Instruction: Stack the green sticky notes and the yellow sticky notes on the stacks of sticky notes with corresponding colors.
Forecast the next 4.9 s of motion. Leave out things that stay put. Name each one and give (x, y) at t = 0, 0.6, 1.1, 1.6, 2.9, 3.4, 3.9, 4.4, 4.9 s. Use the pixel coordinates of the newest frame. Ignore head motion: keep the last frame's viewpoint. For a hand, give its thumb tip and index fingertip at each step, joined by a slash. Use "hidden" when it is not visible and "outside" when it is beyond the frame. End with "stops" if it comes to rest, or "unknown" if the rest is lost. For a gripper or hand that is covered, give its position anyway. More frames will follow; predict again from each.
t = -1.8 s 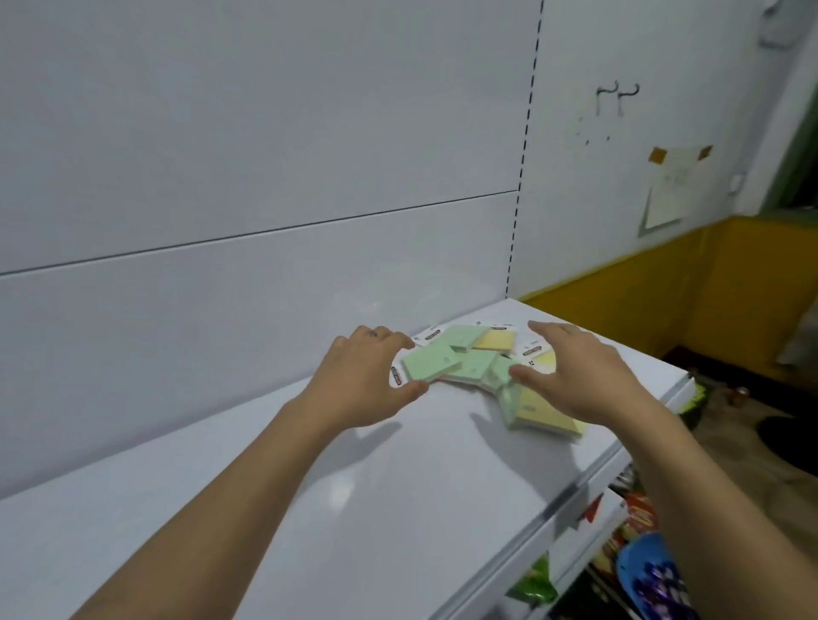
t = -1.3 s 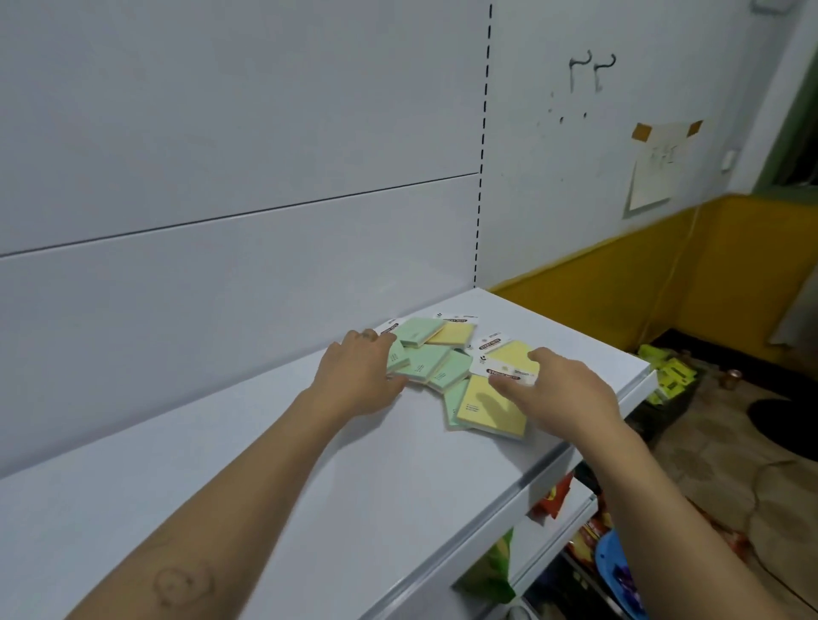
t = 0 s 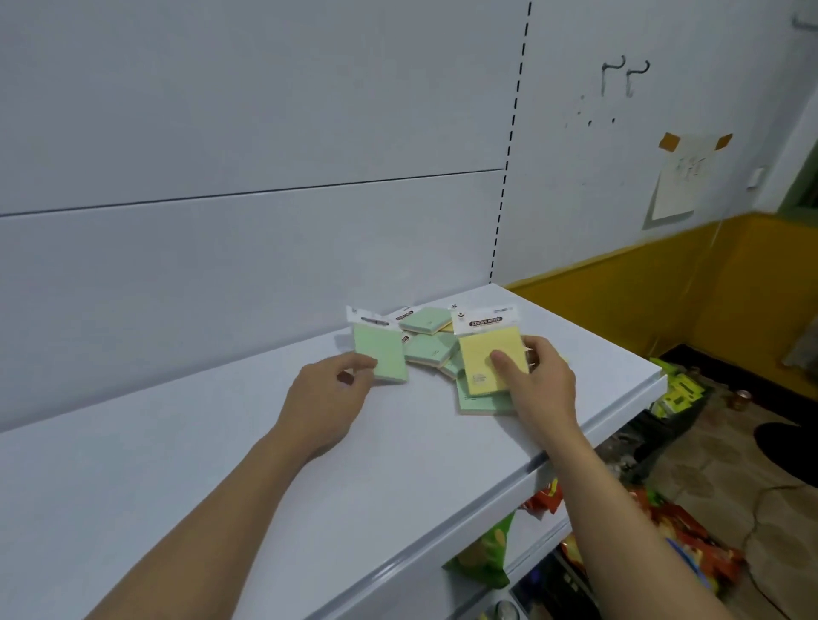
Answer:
green sticky note pack: (378, 346) (383, 354) (389, 362) (379, 362) outside outside outside outside outside
yellow sticky note pack: (491, 353) (495, 352) (490, 351) (488, 353) (17, 362) outside outside outside outside
left hand: (365, 371)/(378, 366) (363, 374)/(352, 336) (377, 385)/(366, 372) (364, 380)/(360, 366) outside outside outside outside outside
right hand: (496, 349)/(510, 340) (495, 363)/(511, 349) (491, 368)/(504, 347) (492, 368)/(500, 358) (54, 389)/(59, 372) outside outside outside outside

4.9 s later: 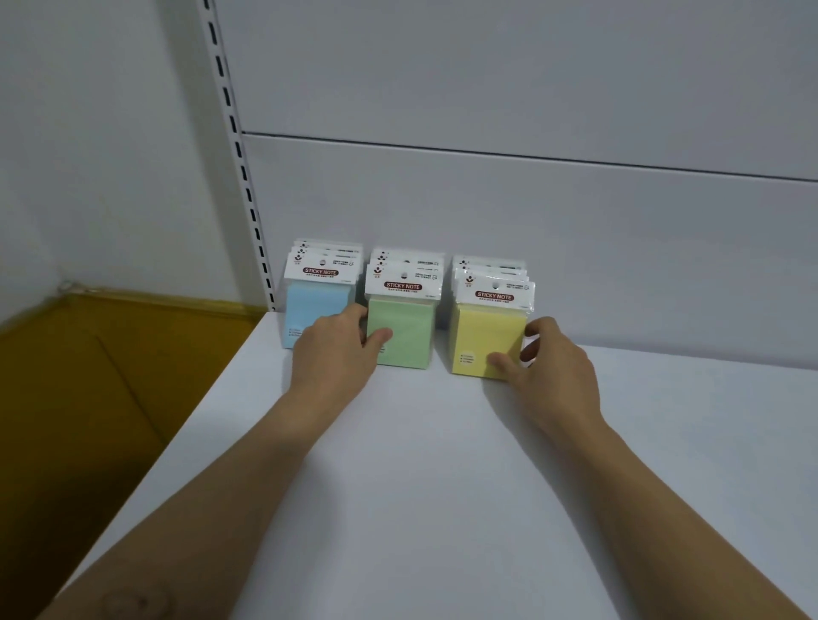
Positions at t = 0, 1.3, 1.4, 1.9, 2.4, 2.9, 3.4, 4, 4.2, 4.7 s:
green sticky note pack: (401, 325) (417, 342) stops
left hand: (388, 322)/(368, 315) (491, 320)/(473, 247) (523, 311)/(504, 238) (718, 351)/(698, 278) outside outside outside outside outside outside
right hand: (495, 352)/(522, 333) (555, 311)/(607, 229) (589, 309)/(639, 226) outside outside outside outside outside outside outside

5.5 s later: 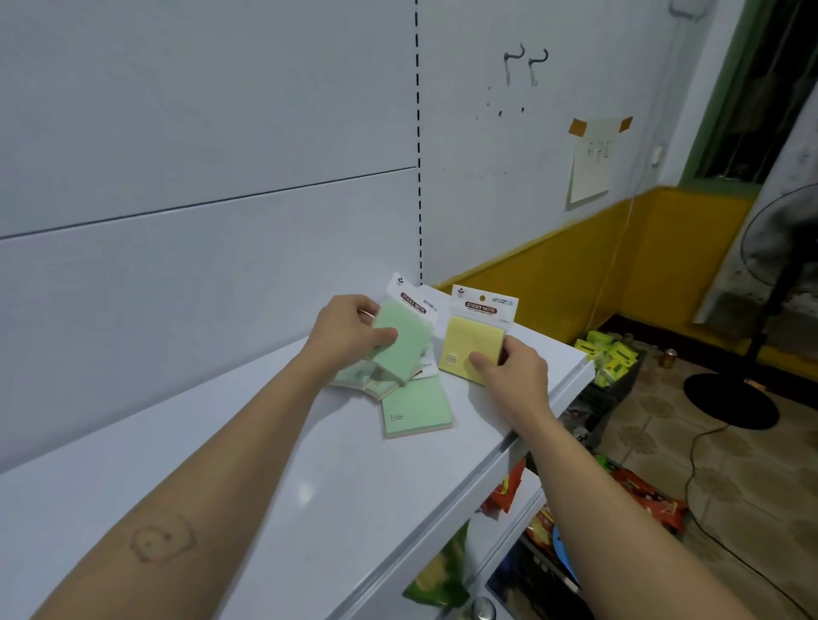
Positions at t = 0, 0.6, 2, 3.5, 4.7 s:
green sticky note pack: (403, 332) (379, 315) outside hidden outside
yellow sticky note pack: (474, 339) (477, 332) outside outside outside
left hand: (394, 336)/(385, 323) (364, 329)/(355, 312) outside unknown
right hand: (477, 351)/(483, 338) (479, 348)/(484, 337) outside outside outside

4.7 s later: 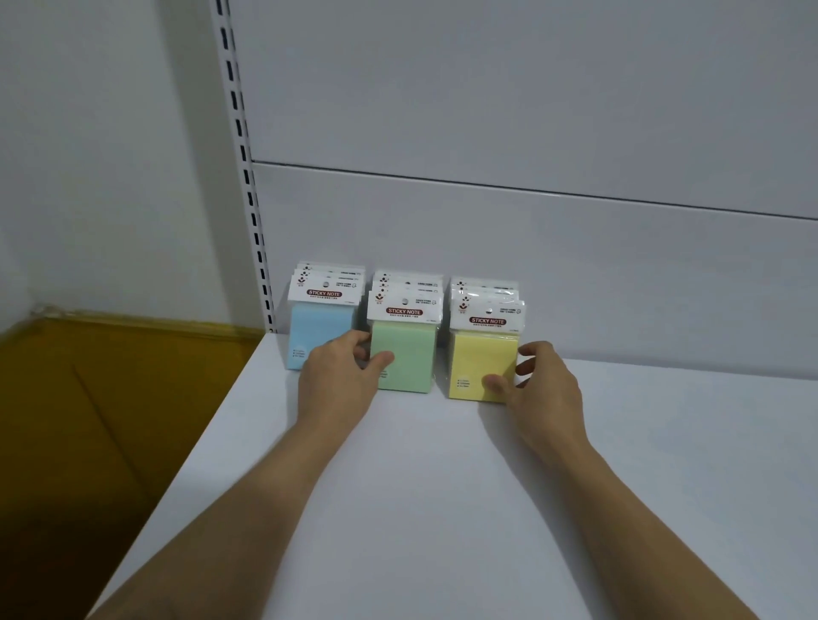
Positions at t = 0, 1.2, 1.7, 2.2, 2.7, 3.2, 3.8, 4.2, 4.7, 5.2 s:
green sticky note pack: (403, 346) (420, 329) stops
left hand: (390, 349)/(374, 336) (484, 352)/(466, 299) (695, 342)/(680, 286) outside outside outside outside outside outside outside
right hand: (488, 375)/(519, 351) (536, 344)/(567, 283) (749, 347)/(788, 283) outside outside outside outside outside outside outside

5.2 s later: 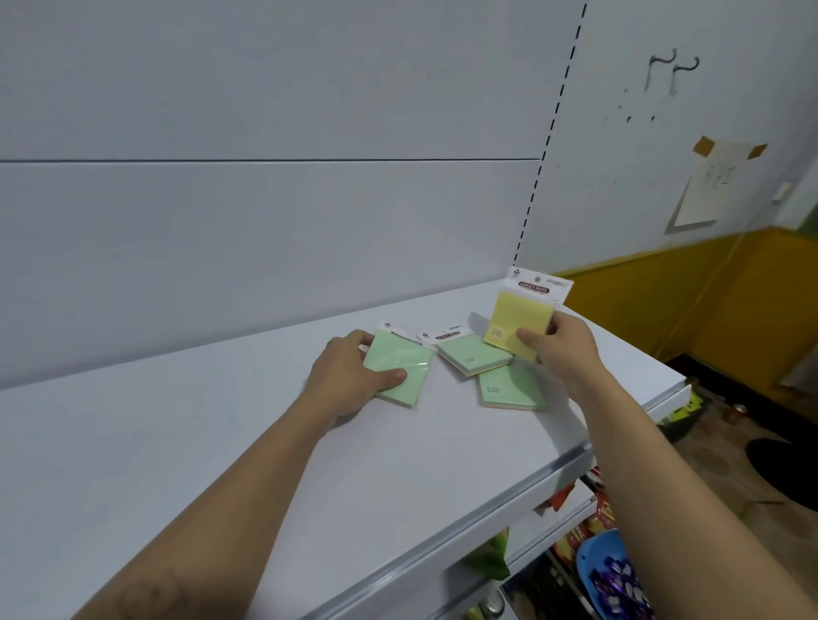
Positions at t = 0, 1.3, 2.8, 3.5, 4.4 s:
green sticky note pack: (399, 366) (302, 270) outside outside outside
yellow sticky note pack: (524, 314) (420, 261) outside outside outside
left hand: (404, 372)/(382, 347) (279, 282)/(265, 268) outside outside outside
right hand: (518, 331)/(521, 321) (426, 282)/(426, 271) outside outside outside

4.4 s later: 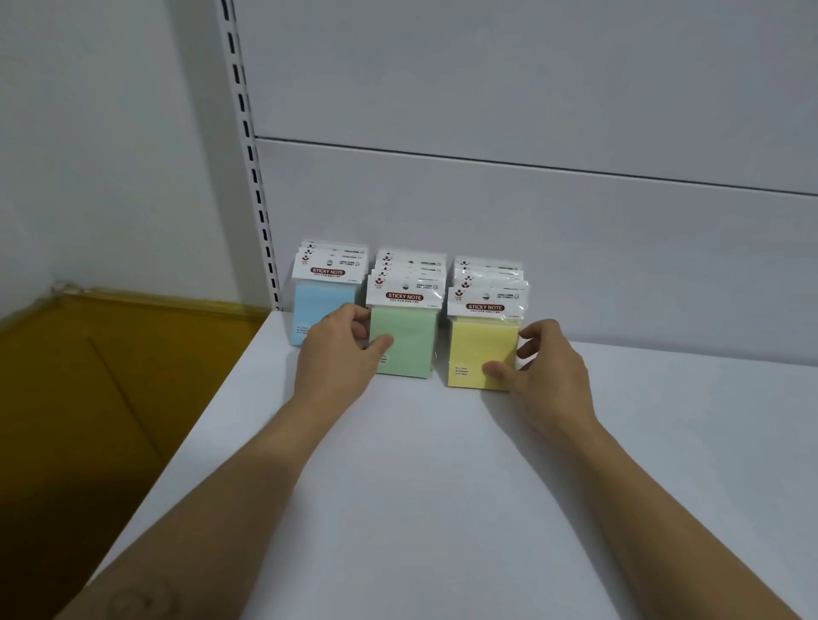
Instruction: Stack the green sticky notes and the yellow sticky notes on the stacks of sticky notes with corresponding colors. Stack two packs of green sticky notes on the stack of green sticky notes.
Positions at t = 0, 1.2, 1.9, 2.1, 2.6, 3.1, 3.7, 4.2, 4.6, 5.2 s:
left hand: (391, 332)/(371, 315) (424, 339)/(400, 291) (680, 340)/(664, 268) (787, 366)/(768, 290) outside outside outside outside outside outside
right hand: (485, 363)/(519, 337) (503, 339)/(545, 283) (742, 363)/(795, 280) outside outside outside outside outside outside outside

